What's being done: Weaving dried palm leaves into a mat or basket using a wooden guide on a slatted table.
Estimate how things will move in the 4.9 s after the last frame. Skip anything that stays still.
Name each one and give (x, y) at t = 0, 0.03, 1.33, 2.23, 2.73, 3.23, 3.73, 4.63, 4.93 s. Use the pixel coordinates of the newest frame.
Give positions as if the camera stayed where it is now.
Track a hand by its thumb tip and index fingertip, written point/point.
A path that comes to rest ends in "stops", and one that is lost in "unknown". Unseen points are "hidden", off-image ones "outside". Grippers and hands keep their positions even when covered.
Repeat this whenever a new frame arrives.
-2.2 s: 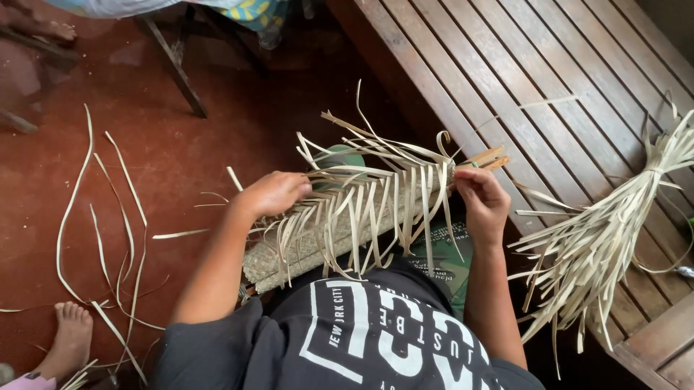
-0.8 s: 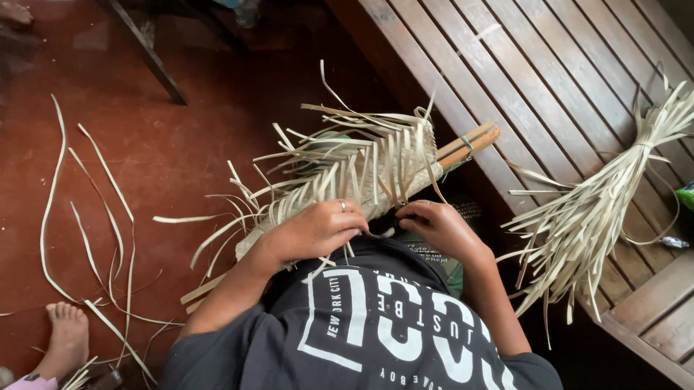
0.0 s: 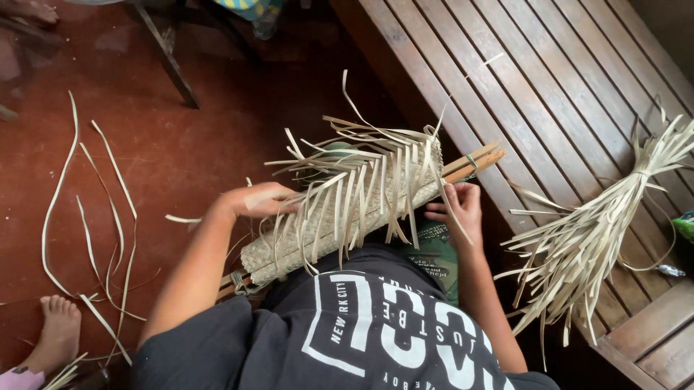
woven palm-leaf mat on wooden guide sticks: (347, 206) (347, 207) (352, 229) (356, 223) (359, 221) stops
left hand: (300, 207)/(298, 210) (303, 211)/(299, 214) (382, 182)/(402, 195) (429, 165)/(425, 162) (428, 151)/(423, 159) (431, 171)/(426, 170) (436, 176)/(428, 176) (437, 181)/(430, 182) (437, 182)/(429, 181)
right hand: (453, 184)/(457, 187) (449, 184)/(452, 188) (465, 185)/(484, 175) (435, 194)/(450, 187) (436, 194)/(445, 189) (441, 195)/(446, 188) (442, 186)/(452, 182) (445, 194)/(457, 190) (439, 193)/(458, 186)

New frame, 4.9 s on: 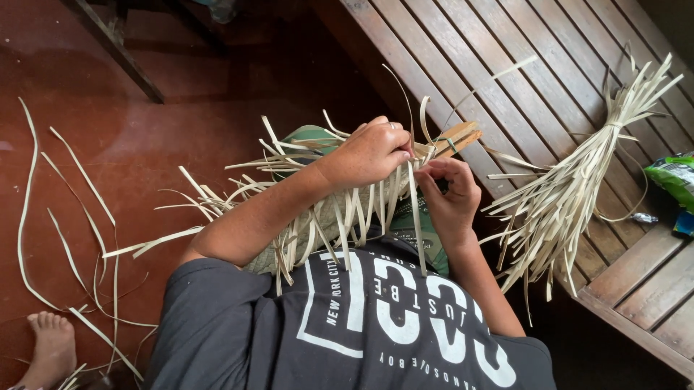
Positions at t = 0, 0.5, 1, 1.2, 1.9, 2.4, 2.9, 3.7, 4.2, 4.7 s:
left hand: (411, 157)/(403, 157) (409, 158)/(401, 158) (408, 160)/(405, 161) (408, 159)/(403, 156) (410, 145)/(399, 160) (401, 135)/(399, 138) (409, 126)/(394, 131) (405, 142)/(404, 148) (408, 146)/(402, 157) (411, 154)/(404, 159)
right hand: (414, 168)/(432, 159) (439, 162)/(449, 161) (424, 146)/(426, 149) (423, 142)/(428, 140) (412, 153)/(414, 148) (409, 151)/(414, 147) (408, 150)/(411, 147) (409, 142)/(421, 138) (421, 139)/(426, 136) (421, 170)/(419, 166)

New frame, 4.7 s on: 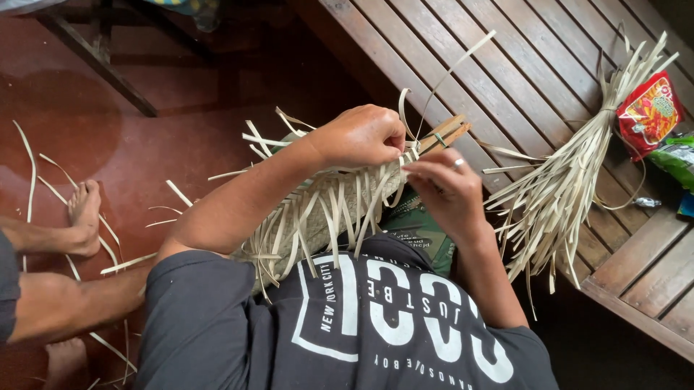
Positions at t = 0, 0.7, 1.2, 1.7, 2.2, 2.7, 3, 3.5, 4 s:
woven palm-leaf mat on wooden guide sticks: (327, 204) (325, 225) (326, 218) (328, 205) (327, 206) (328, 205) (327, 205) (326, 204) (327, 210)
left hand: (397, 156)/(391, 161) (395, 154)/(389, 164) (391, 138)/(376, 152) (303, 65)/(307, 118) (386, 138)/(380, 138) (390, 133)/(389, 141) (389, 139)/(382, 145) (391, 140)/(384, 145) (396, 138)/(390, 142)
right hand: (408, 171)/(406, 168) (409, 144)/(415, 138) (405, 137)/(406, 133) (399, 139)/(395, 139) (403, 141)/(403, 127) (393, 146)/(401, 139) (400, 137)/(402, 133) (397, 142)/(402, 137) (409, 132)/(409, 132)

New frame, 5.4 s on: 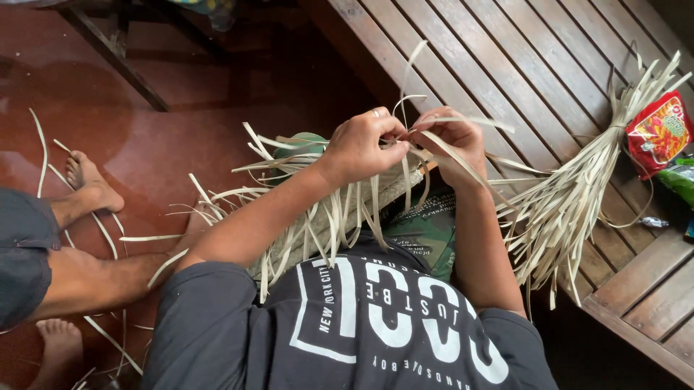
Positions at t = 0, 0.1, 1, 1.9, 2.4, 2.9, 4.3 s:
left hand: (407, 147)/(401, 141) (407, 148)/(402, 142) (370, 86)/(377, 84) (394, 131)/(382, 135) (395, 136)/(399, 142) (391, 142)/(397, 151) (413, 142)/(415, 147)
right hand: (407, 136)/(418, 128) (411, 131)/(420, 125) (400, 136)/(407, 132) (397, 153)/(405, 134) (406, 124)/(410, 123) (406, 147)/(407, 145) (411, 157)/(414, 160)

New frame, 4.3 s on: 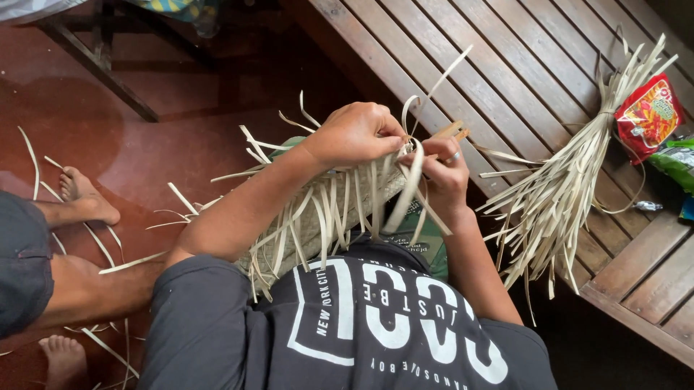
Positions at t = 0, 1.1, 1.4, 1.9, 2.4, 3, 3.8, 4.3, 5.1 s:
left hand: (401, 142)/(403, 146) (404, 141)/(393, 144) (406, 139)/(397, 145) (402, 146)/(403, 145) (401, 150)/(399, 119) (412, 139)/(407, 133) (418, 120)/(396, 111) (419, 126)/(409, 133) (401, 125)/(396, 133)
right hand: (401, 157)/(403, 159) (409, 131)/(418, 127) (401, 161)/(400, 160) (414, 145)/(416, 137) (408, 142)/(409, 139) (395, 140)/(401, 138) (395, 145)/(404, 139) (387, 142)/(397, 137) (400, 146)/(408, 141)

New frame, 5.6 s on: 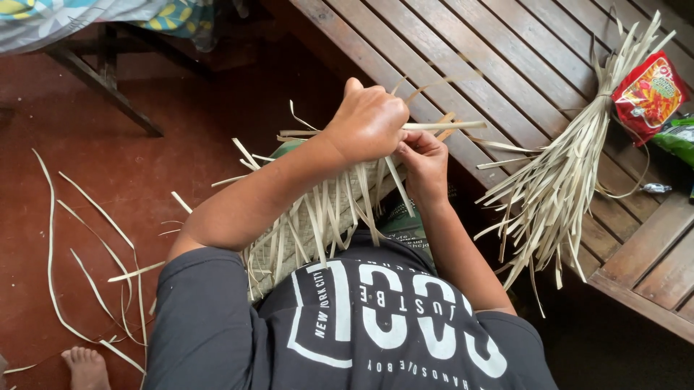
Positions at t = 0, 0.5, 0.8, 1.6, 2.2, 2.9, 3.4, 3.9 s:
left hand: (403, 139)/(391, 132) (393, 136)/(389, 132) (376, 112)/(387, 123) (397, 91)/(414, 99) (397, 137)/(396, 133) (400, 134)/(396, 134) (400, 134)/(392, 138) (398, 135)/(392, 140)
right hand: (389, 139)/(395, 134) (384, 139)/(393, 132) (397, 142)/(401, 140) (407, 141)/(406, 144) (398, 137)/(405, 133) (401, 136)/(401, 132) (401, 138)/(405, 136) (408, 138)/(404, 139)

